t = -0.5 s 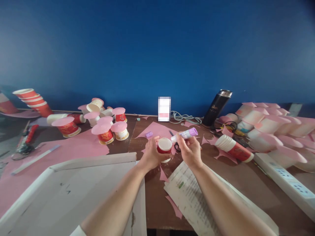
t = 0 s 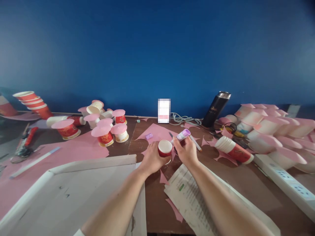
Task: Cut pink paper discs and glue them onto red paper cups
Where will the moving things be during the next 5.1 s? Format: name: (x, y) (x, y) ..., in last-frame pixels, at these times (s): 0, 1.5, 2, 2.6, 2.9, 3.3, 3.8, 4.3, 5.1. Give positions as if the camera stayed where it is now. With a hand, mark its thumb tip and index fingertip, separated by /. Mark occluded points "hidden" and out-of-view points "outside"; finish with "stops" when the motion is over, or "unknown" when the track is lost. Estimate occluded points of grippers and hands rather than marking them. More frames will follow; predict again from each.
purple and white glue stick: (181, 136) (182, 139) (182, 137) (178, 141) (178, 143) (176, 149) (180, 143) (175, 141) (182, 135)
right hand: (174, 138)/(176, 142) (175, 140)/(175, 142) (175, 139)/(175, 139) (172, 142)/(170, 136) (172, 143)/(170, 137) (171, 149)/(167, 142) (173, 144)/(171, 140) (169, 143)/(170, 137) (176, 137)/(176, 136)

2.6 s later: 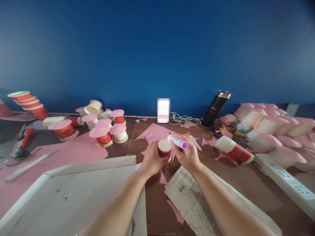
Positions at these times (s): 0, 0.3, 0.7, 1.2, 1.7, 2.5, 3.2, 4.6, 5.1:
purple and white glue stick: (178, 142) (178, 143) (177, 150) (180, 144) (176, 142) (183, 135) (172, 140) (168, 137) (174, 136)
right hand: (172, 143)/(171, 136) (172, 144)/(170, 137) (171, 150)/(167, 143) (173, 145)/(171, 140) (170, 143)/(170, 138) (177, 137)/(176, 136) (166, 143)/(167, 143) (163, 140)/(169, 142) (168, 139)/(168, 139)

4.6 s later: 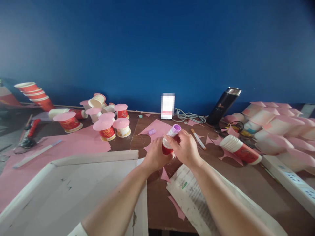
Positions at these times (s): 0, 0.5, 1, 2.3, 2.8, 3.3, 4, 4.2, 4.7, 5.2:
red paper cup: (167, 147) (169, 147) (168, 147) (171, 147) (168, 147) (169, 144) (174, 149) (176, 152) stops
purple and white glue stick: (172, 133) (179, 132) (174, 132) (187, 130) (177, 135) (194, 129) (197, 130) (196, 132) (192, 133) (191, 132)
left hand: (169, 153)/(168, 145) (171, 153)/(169, 142) (172, 153)/(170, 144) (173, 153)/(170, 141) (170, 154)/(170, 145) (173, 151)/(169, 140) (180, 158)/(173, 136) (179, 163)/(173, 135) (152, 130)/(152, 130) (152, 135)/(150, 134)
right hand: (167, 135)/(173, 138) (173, 135)/(173, 135) (167, 135)/(172, 138) (182, 130)/(181, 133) (171, 138)/(177, 142) (190, 129)/(186, 130) (196, 127)/(193, 134) (197, 127)/(193, 134) (195, 128)/(190, 136) (194, 128)/(188, 133)

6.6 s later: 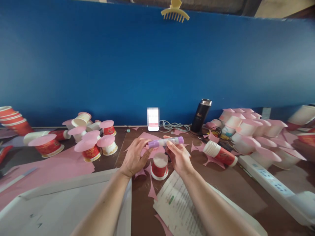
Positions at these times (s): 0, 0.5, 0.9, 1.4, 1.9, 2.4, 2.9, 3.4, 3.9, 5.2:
purple and white glue stick: (172, 141) (171, 141) (170, 141) (171, 142) (169, 143) (179, 136) (181, 140) (177, 137) stops
purple glue stick cap: (154, 144) (155, 144) (154, 145) (155, 146) (155, 147) (170, 133) (177, 136) (169, 136) stops
left hand: (151, 148)/(152, 142) (152, 150)/(154, 144) (154, 150)/(154, 146) (155, 151)/(155, 147) (156, 151)/(157, 146) (156, 155)/(153, 137) (164, 176)/(165, 163) (142, 154)/(146, 145) (142, 148)/(144, 145) (149, 151)/(151, 143)
right hand: (169, 142)/(166, 137) (169, 142)/(166, 137) (168, 143)/(166, 141) (167, 144)/(165, 144) (166, 145)/(164, 146) (179, 135)/(177, 138) (185, 137)/(180, 140) (168, 143)/(168, 143) (164, 141)/(160, 143) (165, 143)/(162, 140)

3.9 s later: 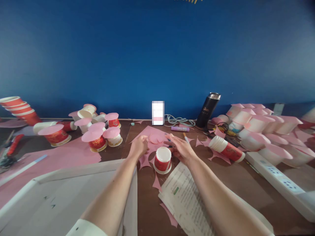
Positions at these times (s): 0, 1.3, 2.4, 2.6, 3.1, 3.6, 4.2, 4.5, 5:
pink paper disc: (156, 139) (159, 136) (155, 129) (155, 128) (156, 127) (164, 132) (163, 132) stops
left hand: (147, 141)/(149, 138) (154, 144)/(156, 137) unknown
right hand: (170, 135)/(165, 136) (170, 137)/(167, 134) (170, 143)/(167, 136) (169, 143)/(167, 136) (175, 133)/(172, 131) (170, 136)/(169, 139) (169, 136)/(169, 141) stops

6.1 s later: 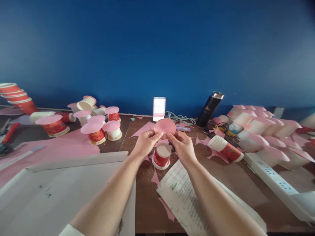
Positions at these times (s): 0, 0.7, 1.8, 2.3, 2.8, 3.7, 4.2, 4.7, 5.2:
pink paper disc: (165, 128) (169, 131) (165, 127) (164, 136) (165, 140) (165, 144) (165, 148) stops
left hand: (164, 132)/(163, 139) (167, 137)/(168, 135) (158, 131)/(158, 130) (154, 133)/(160, 129) (155, 131)/(154, 139) (160, 140)/(154, 143) (160, 145)/(153, 149) (160, 146)/(153, 149) (161, 149)/(155, 150)
right hand: (168, 133)/(167, 137) (171, 132)/(168, 133) (174, 135)/(174, 127) (172, 134)/(169, 131) (171, 138)/(168, 130) (173, 140)/(168, 135) (171, 143)/(167, 140) (170, 146)/(167, 141) (169, 148)/(166, 141)

